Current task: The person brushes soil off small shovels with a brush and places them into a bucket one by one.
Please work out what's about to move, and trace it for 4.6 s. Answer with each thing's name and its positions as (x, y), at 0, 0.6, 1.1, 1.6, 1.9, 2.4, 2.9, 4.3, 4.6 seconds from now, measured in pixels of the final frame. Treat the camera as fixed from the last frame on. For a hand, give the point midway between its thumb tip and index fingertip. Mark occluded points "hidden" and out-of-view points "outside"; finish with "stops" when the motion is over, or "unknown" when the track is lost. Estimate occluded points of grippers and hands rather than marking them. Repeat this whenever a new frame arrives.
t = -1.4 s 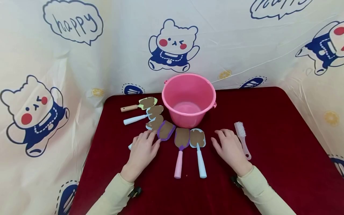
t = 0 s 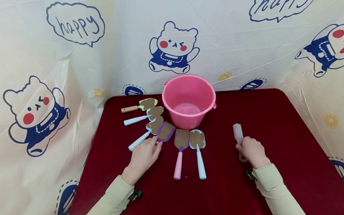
pink scrub brush with white bristles: (239, 135) (232, 132) (222, 131) (219, 130) (219, 130) (221, 131) (219, 132) (206, 134) (201, 136)
light blue square-bladed shovel: (198, 148) (198, 148) (198, 148) (198, 148) (198, 147) (202, 149) (197, 144) (194, 137) (192, 138)
left hand: (155, 142) (156, 146) (170, 154) (196, 160) (198, 165) (191, 157) (183, 150) (181, 144) (181, 144)
right hand: (238, 148) (235, 143) (224, 139) (220, 138) (220, 138) (222, 140) (220, 140) (206, 144) (204, 145)

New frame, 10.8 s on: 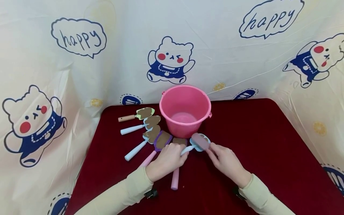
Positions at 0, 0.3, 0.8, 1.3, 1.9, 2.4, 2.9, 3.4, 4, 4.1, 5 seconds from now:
pink scrub brush with white bristles: (203, 143) (207, 141) (204, 142) (202, 141) (204, 140) (201, 142) (202, 141) (207, 138) (208, 137) (204, 138) (208, 137)
right hand: (204, 153) (206, 151) (206, 152) (203, 152) (204, 151) (204, 152) (205, 151) (207, 149) (209, 147) (206, 150) (208, 147)

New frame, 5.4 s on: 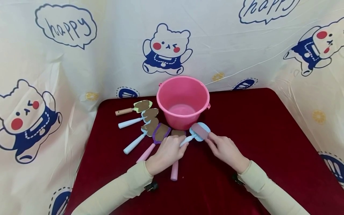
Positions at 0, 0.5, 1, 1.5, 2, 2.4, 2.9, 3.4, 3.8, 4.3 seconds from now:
pink scrub brush with white bristles: (202, 133) (200, 135) (204, 131) (205, 135) (206, 133) (205, 134) (206, 133) (207, 131) (204, 134) (216, 127)
right hand: (204, 142) (202, 145) (206, 141) (209, 143) (210, 142) (210, 142) (210, 141) (210, 140) (208, 141) (219, 133)

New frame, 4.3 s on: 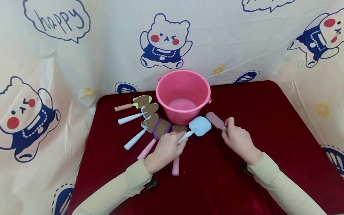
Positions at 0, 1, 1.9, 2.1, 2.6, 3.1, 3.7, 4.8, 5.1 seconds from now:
pink scrub brush with white bristles: (217, 122) (208, 137) (213, 132) (213, 134) (212, 135) (210, 135) (218, 130) (217, 129) (216, 132)
light blue square-bladed shovel: (192, 131) (196, 130) (197, 129) (198, 131) (197, 131) (198, 129) (198, 130) (176, 96) (178, 102)
left hand: (182, 138) (184, 137) (186, 136) (186, 138) (185, 138) (186, 137) (185, 138) (161, 103) (170, 98)
right hand: (220, 129) (209, 144) (212, 139) (212, 140) (212, 141) (212, 142) (217, 139) (218, 141) (217, 143)

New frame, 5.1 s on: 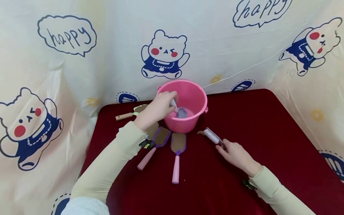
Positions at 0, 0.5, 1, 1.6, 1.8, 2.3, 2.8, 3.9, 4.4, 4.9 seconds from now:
pink scrub brush with white bristles: (214, 138) (213, 140) (212, 142) (210, 139) (209, 141) (208, 142) (208, 139) (200, 139) (202, 137) (198, 137)
purple shovel with pink handle: (177, 153) (177, 153) (177, 153) (177, 153) (177, 153) (178, 153) (179, 152) (189, 141) stops
left hand: (169, 105) (170, 96) (164, 108) (168, 136) (168, 153) (172, 165) (168, 160) (175, 148) stops
right hand: (216, 149) (215, 151) (214, 152) (212, 148) (213, 147) (214, 147) (214, 146) (204, 148) stops

